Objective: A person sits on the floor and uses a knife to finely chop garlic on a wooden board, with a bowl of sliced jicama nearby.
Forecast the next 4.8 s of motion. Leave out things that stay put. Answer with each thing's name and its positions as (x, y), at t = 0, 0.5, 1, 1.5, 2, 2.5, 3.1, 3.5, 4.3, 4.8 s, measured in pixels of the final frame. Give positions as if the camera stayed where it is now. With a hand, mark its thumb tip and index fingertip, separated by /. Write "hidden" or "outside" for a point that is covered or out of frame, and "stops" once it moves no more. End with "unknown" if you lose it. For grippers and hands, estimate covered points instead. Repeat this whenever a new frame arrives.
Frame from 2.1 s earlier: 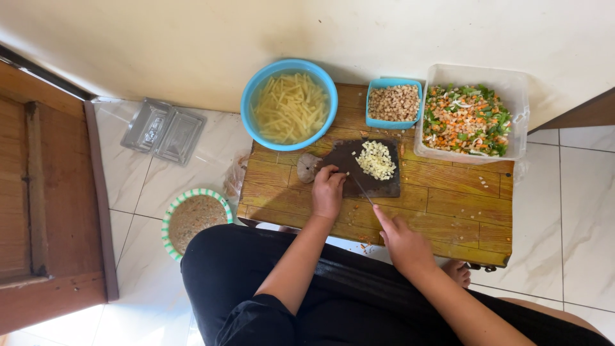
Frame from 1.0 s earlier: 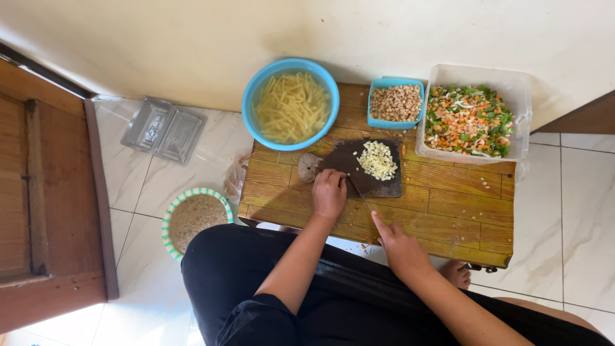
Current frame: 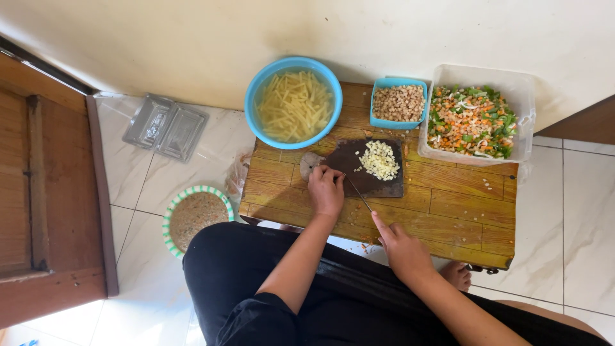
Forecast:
kitchen knife: (366, 203) (364, 202) (365, 202) (369, 199) (363, 204) (364, 205) (375, 196) (392, 192) stops
left hand: (343, 179)/(340, 178) (342, 179)/(338, 177) (341, 180)/(339, 178) (340, 181)/(336, 178) (340, 183)/(337, 179) (340, 181)/(337, 179) (347, 179)/(344, 178) (364, 181)/(369, 172) (279, 132)/(280, 132) (282, 103)/(278, 97)
right hand: (384, 240)/(374, 214) (382, 239)/(373, 214) (381, 240)/(373, 214) (383, 237)/(376, 211) (381, 240)/(372, 215) (380, 241)/(371, 215) (388, 234)/(382, 207) (401, 232)/(399, 202) stops

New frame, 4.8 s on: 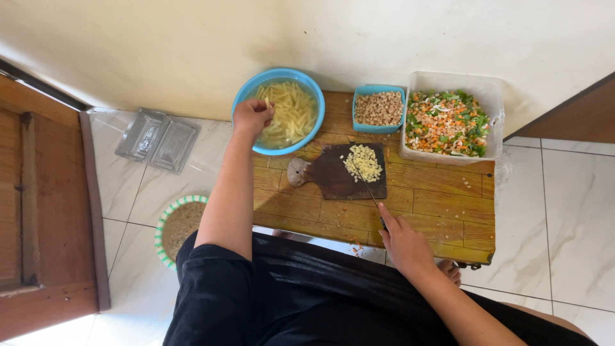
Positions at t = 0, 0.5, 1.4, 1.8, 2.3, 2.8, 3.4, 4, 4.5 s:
kitchen knife: (372, 194) (371, 197) (364, 200) (362, 200) (360, 202) stops
pale yellow jicama strip: (267, 103) (259, 92) (318, 155) (340, 179) stops
left hand: (272, 112)/(268, 106) (262, 90)/(238, 67) (330, 181)/(327, 176) (339, 184)/(338, 182) (337, 184)/(339, 180) (338, 184)/(338, 181) stops
right hand: (384, 231)/(381, 206) (382, 232)/(379, 206) (381, 235)/(378, 208) (378, 236)/(374, 208) (375, 240)/(369, 214) (374, 238)/(369, 213) (375, 239)/(371, 214) (376, 236)/(368, 214) (374, 238)/(366, 215)

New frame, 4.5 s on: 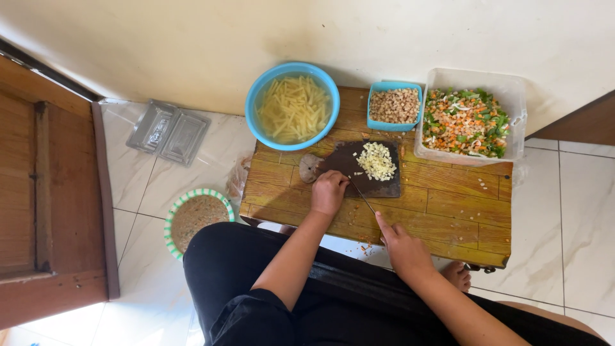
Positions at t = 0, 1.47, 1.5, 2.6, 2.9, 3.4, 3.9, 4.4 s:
kitchen knife: (368, 203) (370, 203) (369, 203) (367, 205) (369, 202) (366, 204) (379, 195) (384, 192)
left hand: (347, 184)/(345, 182) (347, 183)/(344, 181) (347, 182)/(345, 180) (344, 183)/(341, 182) (344, 183)/(341, 181) (344, 183)/(340, 182) (344, 178)/(345, 166) (321, 144)/(331, 130)
right hand: (384, 238)/(377, 214) (385, 240)/(380, 214) (385, 241)/(378, 215) (384, 240)/(377, 217) (385, 239)/(379, 214) (384, 240)/(376, 218) (389, 233)/(388, 205) (391, 229)/(390, 200)

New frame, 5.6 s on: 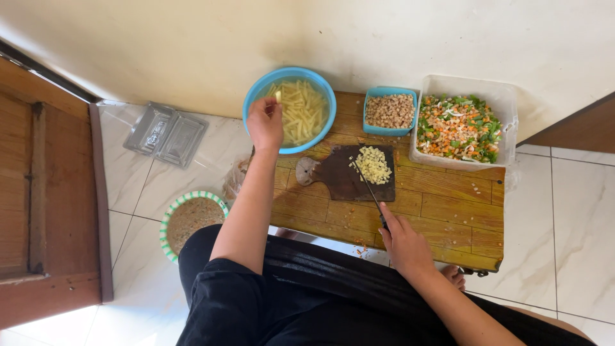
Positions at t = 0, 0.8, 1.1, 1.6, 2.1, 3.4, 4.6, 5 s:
kitchen knife: (374, 196) (369, 194) (367, 196) (364, 197) (364, 199) (365, 198) (361, 201) (360, 203)
pale yellow jicama strip: (278, 98) (346, 173) (348, 173) (349, 172) (350, 173) (346, 175) stops
left hand: (280, 108)/(276, 103) (342, 181)/(342, 171) (343, 179)/(346, 173) (341, 179)/(347, 173) (343, 179)/(346, 173) (342, 180)/(342, 177) (337, 182)/(338, 179) (337, 182)/(337, 180)
right hand: (383, 230)/(381, 203) (381, 230)/(376, 203) (381, 234)/(373, 207) (382, 234)/(372, 207) (381, 235)/(372, 208) (380, 237)/(372, 209) (375, 239)/(371, 212) (374, 241)/(369, 214)

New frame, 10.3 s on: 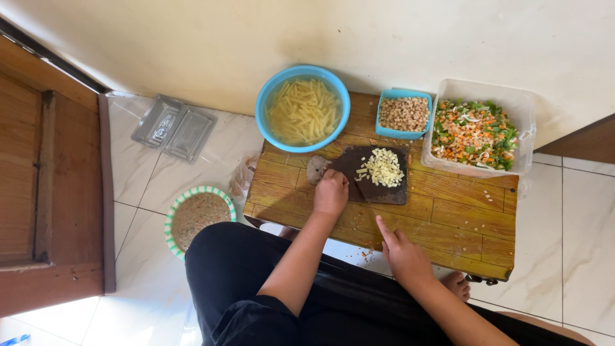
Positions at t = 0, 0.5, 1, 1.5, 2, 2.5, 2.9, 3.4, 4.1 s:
kitchen knife: (370, 207) (387, 193) (386, 195) (381, 202) (375, 200) (375, 199) (373, 199) stops
pale yellow jicama strip: hidden hidden hidden (303, 115) (339, 145) (355, 177) stops
left hand: (343, 185)/(343, 185) (367, 186)/(374, 174) (312, 134)/(306, 128) (302, 122)/(299, 125) (336, 154)/(332, 149) (350, 182)/(352, 177) stops
right hand: (385, 246)/(381, 216) (396, 234)/(394, 205) (396, 238)/(396, 209) (391, 240)/(388, 211) (388, 236)/(383, 209) (389, 234)/(383, 208) (387, 236)/(382, 209) (385, 239)/(380, 212) (386, 241)/(383, 213)

